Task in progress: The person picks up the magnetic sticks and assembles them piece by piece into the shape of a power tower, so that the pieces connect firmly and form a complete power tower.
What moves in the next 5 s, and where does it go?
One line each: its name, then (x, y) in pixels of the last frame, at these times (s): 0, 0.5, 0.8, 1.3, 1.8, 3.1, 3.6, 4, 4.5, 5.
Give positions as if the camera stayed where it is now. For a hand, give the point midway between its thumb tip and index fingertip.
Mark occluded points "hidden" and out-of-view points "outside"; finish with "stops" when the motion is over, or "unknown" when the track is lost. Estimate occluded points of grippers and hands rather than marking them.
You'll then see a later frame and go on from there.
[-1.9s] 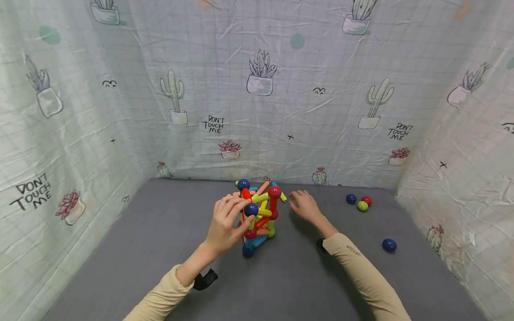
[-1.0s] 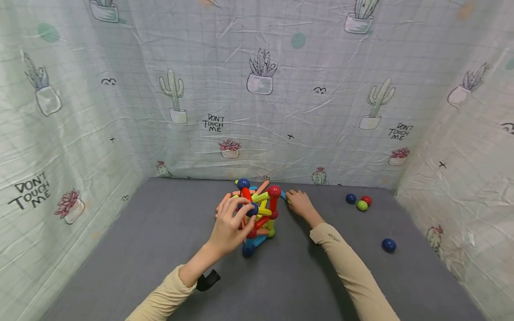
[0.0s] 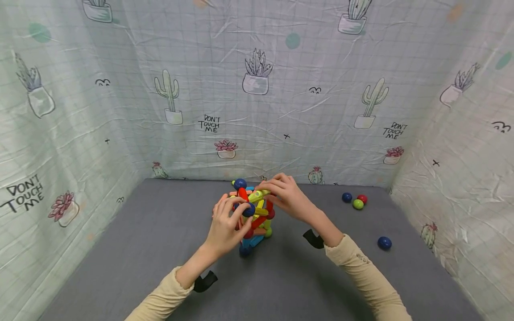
short lime green stick: (256, 196) (256, 201) (257, 199) (260, 200) (250, 204) (241, 196) stops
short light blue stick: (284, 192) (284, 192) (284, 192) (284, 192) (284, 192) (284, 192) (287, 197) (288, 187) (257, 200) (255, 204)
left hand: (250, 213) (249, 212) (251, 212) (243, 231) (231, 224) (244, 211) stops
right hand: (260, 195) (257, 202) (256, 204) (272, 203) (269, 227) (284, 196) (285, 201) (285, 189) (256, 202) (256, 205)

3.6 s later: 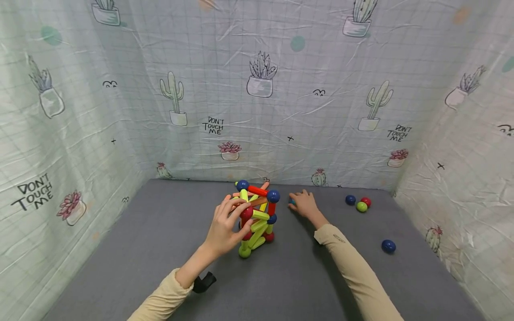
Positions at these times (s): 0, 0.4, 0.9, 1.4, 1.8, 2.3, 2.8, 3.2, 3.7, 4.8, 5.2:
magnetic stick and ball tower: (256, 223) (257, 222) (257, 224) (256, 223) (257, 221) (264, 219) (284, 216) stops
short lime green stick: (244, 196) (244, 196) (244, 196) (244, 196) (244, 197) (254, 194) (283, 186) stops
short light blue stick: (290, 198) (291, 189) (261, 201) (259, 205) (260, 204) (266, 201) (286, 197) (287, 196) stops
short lime green stick: (233, 200) (233, 200) (233, 200) (233, 200) (233, 200) (233, 200) (233, 200) hidden hidden (240, 179) (276, 180)
left hand: (249, 213) (249, 212) (248, 212) (249, 213) (244, 221) (247, 229) (265, 214) (239, 202) (236, 200) (241, 182) (274, 178)
right hand: (288, 203) (289, 190) (260, 203) (260, 206) (268, 200) (279, 221) (298, 226) (301, 222) (306, 202) (301, 206) (301, 206)

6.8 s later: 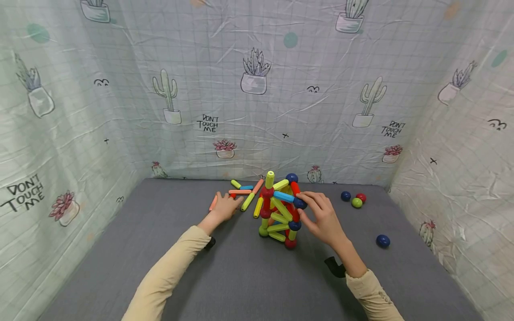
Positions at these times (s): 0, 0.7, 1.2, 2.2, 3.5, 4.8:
short lime green stick: (281, 185) (281, 185) (281, 185) (281, 185) hidden (293, 185)
short lime green stick: (269, 180) (270, 180) (269, 180) (270, 179) (270, 179) (278, 173)
short red stick: (251, 195) (290, 163) (292, 166) (292, 166) (292, 166) (312, 173)
short red stick: (234, 196) hidden hidden (233, 199) (303, 190) (298, 195)
long peach stick: hidden hidden hidden (203, 209) (205, 224) (205, 224)
left hand: (238, 204) (289, 163) (256, 177) (230, 197) (301, 192) (271, 204)
right hand: (296, 204) (296, 204) (295, 204) (296, 204) (299, 204) (291, 231)

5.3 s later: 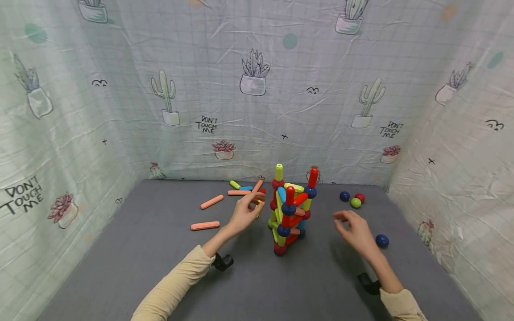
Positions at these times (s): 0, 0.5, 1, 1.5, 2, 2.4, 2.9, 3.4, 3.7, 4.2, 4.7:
dark blue ball: (382, 241) (375, 233) (304, 180) (293, 180) stops
lime green ball: (356, 202) (356, 202) (355, 203) (354, 203) (353, 203) (354, 205) (328, 159) (319, 165) stops
left hand: (265, 200) (285, 204) (291, 199) stops
right hand: (332, 223) (367, 230) (300, 185) (331, 165) (353, 196) (353, 203) (328, 162) (328, 159) (346, 174) (343, 197) (341, 199)

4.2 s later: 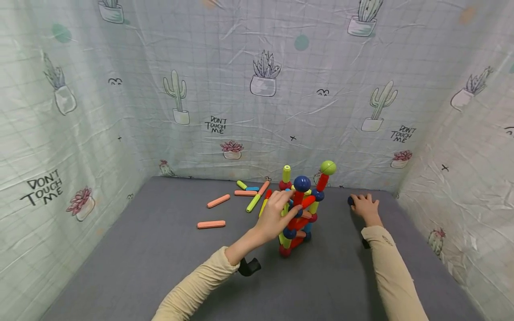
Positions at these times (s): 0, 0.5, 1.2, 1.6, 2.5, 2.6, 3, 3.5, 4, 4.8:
dark blue ball: (352, 201) (351, 205) (322, 135) (288, 161) stops
long peach stick: (211, 224) (211, 224) (211, 224) (211, 224) (211, 224) (211, 224) (213, 223) (214, 223) (265, 188) (287, 181)
left hand: (299, 201) (299, 201) (299, 200) (299, 201) (251, 215) (238, 218) (214, 226) (212, 226) (264, 190) (288, 184)
right hand: (351, 200) (349, 202) (319, 140) (287, 165) (311, 165) (319, 168) (331, 177) (325, 173) stops

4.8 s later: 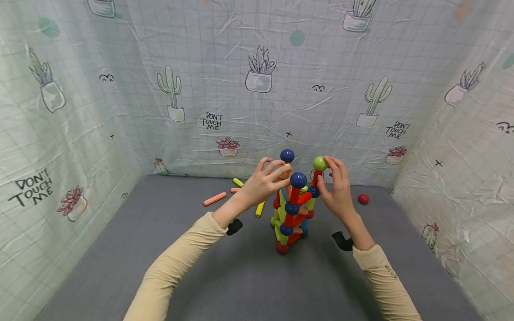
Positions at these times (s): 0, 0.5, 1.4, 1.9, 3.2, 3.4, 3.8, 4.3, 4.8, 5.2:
short lime green stick: (284, 171) (284, 171) (284, 170) (284, 168) (306, 168) stops
short red stick: (316, 178) (317, 178) (316, 177) (318, 179) (312, 191) stops
short red stick: (295, 195) (295, 195) (294, 195) (289, 191) (278, 177) stops
dark blue ball: (298, 180) (298, 180) (297, 179) (292, 176) (281, 162) stops
lime green ball: (320, 163) (320, 164) (320, 162) (321, 163) (318, 175) stops
dark blue ball: (287, 156) (288, 156) (288, 156) (290, 154) (310, 155) stops
long peach stick: (285, 176) (290, 177) (288, 176) (288, 165) (293, 172) stops
long yellow stick: (260, 208) (260, 208) hidden hidden (260, 201) (258, 203) (255, 206) (251, 211) (249, 206) (277, 186)
short red stick: hidden hidden hidden hidden (264, 192) (268, 200) (254, 203) (261, 217) (250, 224) (250, 224)
left hand: (285, 181) (284, 164) (283, 182) (282, 206) (262, 208) (259, 208) (250, 214) (244, 210) (245, 208) (280, 188)
right hand: (321, 168) (321, 169) (322, 172) (315, 185) (324, 176) (320, 177) stops

